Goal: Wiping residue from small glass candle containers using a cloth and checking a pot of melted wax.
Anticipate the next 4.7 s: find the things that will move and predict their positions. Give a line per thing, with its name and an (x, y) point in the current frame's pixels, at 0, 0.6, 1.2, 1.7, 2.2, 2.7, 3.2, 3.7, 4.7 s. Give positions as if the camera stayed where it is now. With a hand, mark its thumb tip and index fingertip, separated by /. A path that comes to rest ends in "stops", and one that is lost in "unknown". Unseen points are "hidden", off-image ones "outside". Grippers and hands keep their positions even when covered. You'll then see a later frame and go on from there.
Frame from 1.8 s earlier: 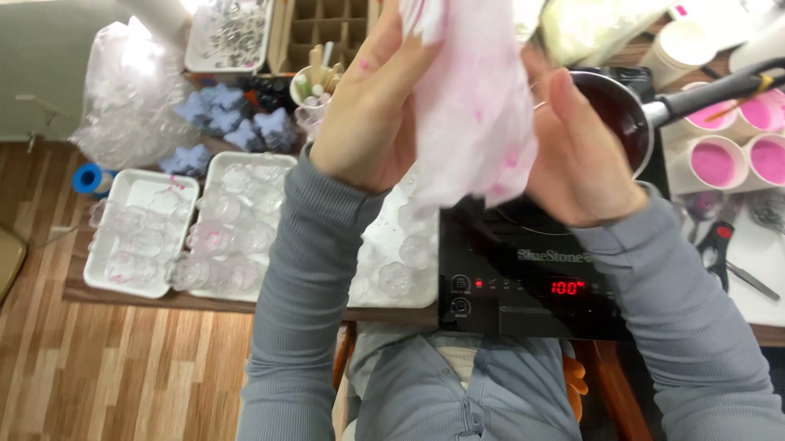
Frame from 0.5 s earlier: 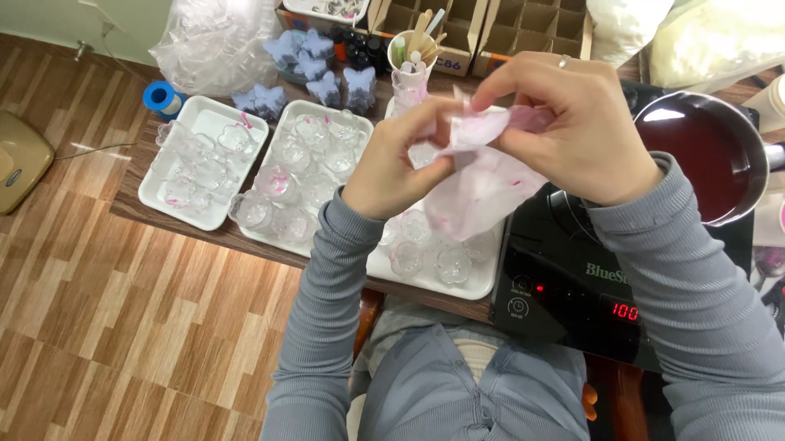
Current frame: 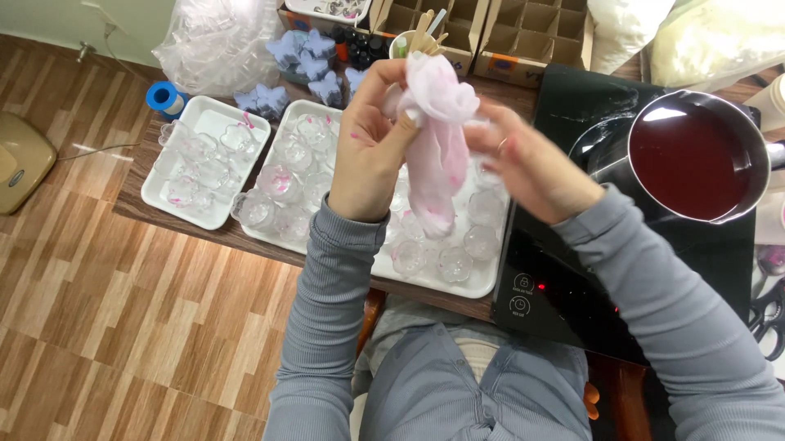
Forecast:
pink-stained white cloth: (437, 141) (467, 152) (490, 136) (533, 140) (472, 145) (483, 153) (458, 157) (504, 167) (475, 182)
left hand: (425, 109)/(420, 81) (402, 133)/(391, 103) (387, 139)/(365, 109) (418, 229)/(436, 170) (449, 182)/(464, 148) (459, 180)/(461, 142) (446, 154)/(443, 128) (453, 184)/(457, 158) (429, 160)/(450, 137)
right hand: (502, 139)/(465, 103) (525, 126)/(506, 113) (577, 121)/(597, 44) (594, 100)/(600, 23) (566, 122)/(488, 80) (596, 116)/(534, 81) (470, 177)/(465, 126) (523, 145)/(529, 112) (504, 149)/(462, 165)

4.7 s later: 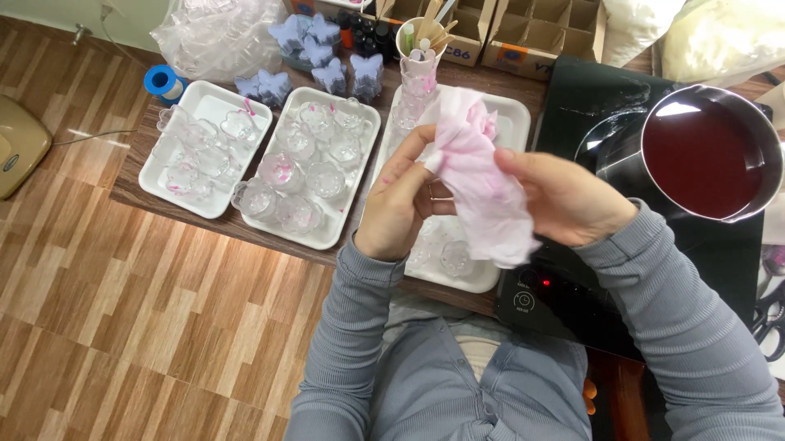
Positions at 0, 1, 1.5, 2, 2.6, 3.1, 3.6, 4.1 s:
pink-stained white cloth: (481, 178) (486, 154) (529, 167) (501, 168) (477, 192) (525, 160) (538, 153) (529, 166)
small clear glass candle cup: (422, 219) (422, 219) (422, 219) (422, 219) (422, 219) (422, 219) (433, 210) (456, 180)
left hand: (435, 154)/(456, 131) (420, 158)/(426, 94) (462, 158)/(440, 86) (456, 138)/(428, 80) (431, 151)/(412, 101) (440, 238)/(422, 192) (436, 230)/(419, 199) (458, 210)/(449, 158)
right hand: (512, 144)/(467, 160) (567, 174)/(519, 169) (624, 108)/(520, 111) (571, 131)/(488, 108) (486, 178)/(470, 166) (556, 131)/(529, 114) (572, 128)/(551, 106) (559, 175)/(558, 134)

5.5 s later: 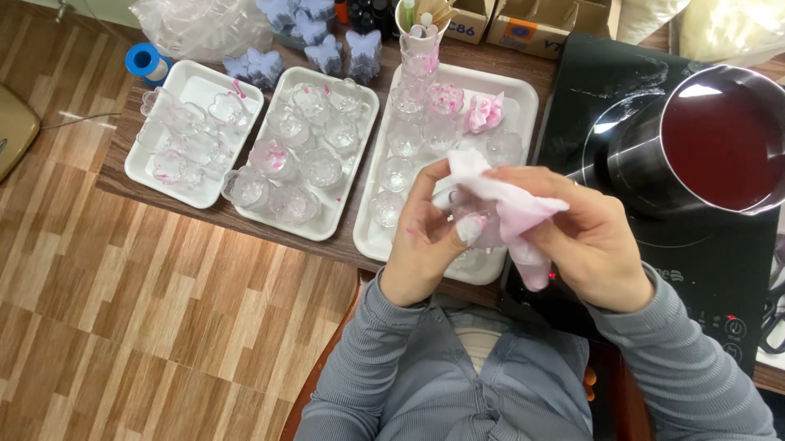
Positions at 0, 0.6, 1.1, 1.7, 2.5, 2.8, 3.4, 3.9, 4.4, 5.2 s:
pink-stained white cloth: (513, 211) (517, 211) (543, 184) (519, 210) (544, 223) (552, 201) (527, 222) (528, 233) (532, 219) (494, 220)
small clear glass candle cup: (476, 217) (485, 215) (508, 225) (482, 212) (502, 220) (493, 209) (492, 211) (495, 210) (492, 223) (474, 211)
left hand: (480, 225)/(465, 162) (483, 214)/(481, 156) (519, 252)/(474, 163) (507, 228)/(469, 179) (515, 252)/(496, 201) (511, 242)/(477, 190) (496, 245)/(478, 173) (508, 237)/(480, 171) (484, 238)/(474, 187) (481, 225)/(463, 171)
right hand: (525, 214)/(501, 178) (505, 215)/(508, 172) (584, 167)/(525, 154) (502, 215)/(510, 202) (534, 229)/(532, 217) (577, 194)/(545, 184) (528, 211)/(527, 202) (514, 217)/(516, 208) (530, 194)/(538, 176) (505, 228)/(502, 187)

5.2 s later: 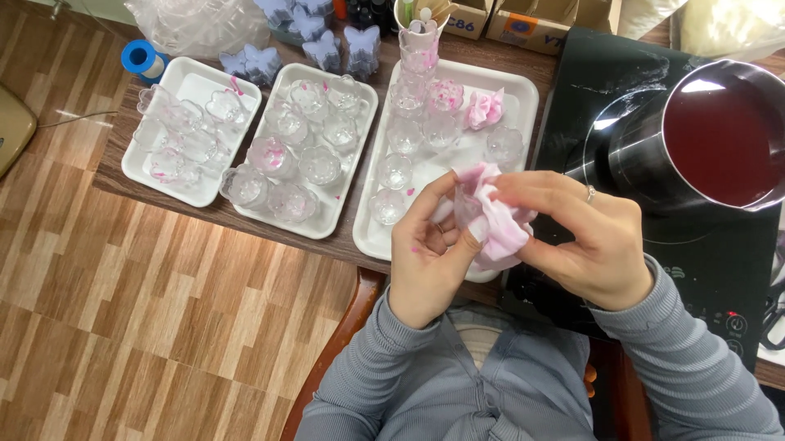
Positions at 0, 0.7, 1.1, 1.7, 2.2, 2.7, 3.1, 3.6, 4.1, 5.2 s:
pink-stained white cloth: (497, 220) (492, 235) (491, 232) (491, 248) (492, 240) (492, 242) (564, 197) (517, 215) (522, 228) (520, 224)
left hand: (484, 225)/(464, 170) (483, 225)/(470, 173) (478, 228)/(474, 176) (484, 225)/(479, 176) (477, 222)/(475, 173) (488, 227)/(485, 176) (474, 225)/(469, 178) (489, 234)/(462, 167) (500, 242)/(466, 173) (502, 232)/(470, 165)
right hand: (508, 227)/(505, 186) (507, 237)/(501, 191) (504, 244)/(500, 196) (509, 217)/(509, 203) (504, 223)/(503, 195) (508, 219)/(504, 202) (592, 163)/(571, 151) (520, 222)/(519, 167) (515, 224)/(512, 199) (519, 209)/(509, 197)

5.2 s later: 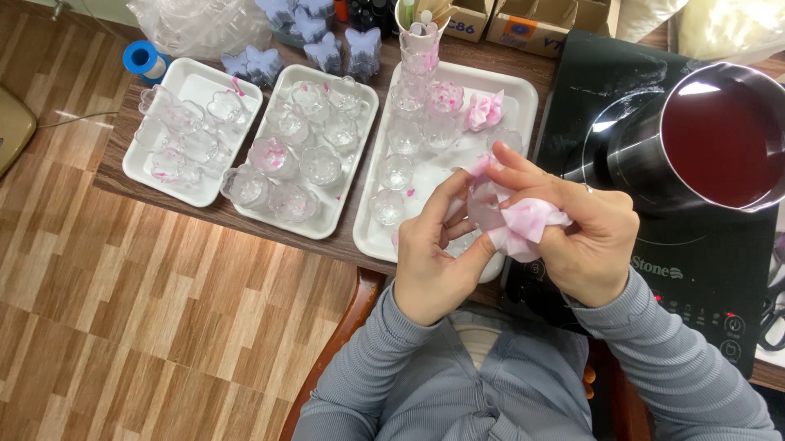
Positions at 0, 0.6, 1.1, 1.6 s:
pink-stained white cloth: (520, 223) (544, 216) (554, 220) (557, 202)
small clear glass candle cup: (488, 206) (497, 213) (504, 215) (505, 211)
left hand: (502, 231)/(470, 164) (510, 242)/(478, 168) (519, 245)/(488, 169) (517, 242)/(481, 171)
right hand: (519, 207)/(509, 195) (541, 199)/(524, 189) (547, 208)/(528, 198) (555, 197)/(536, 172)

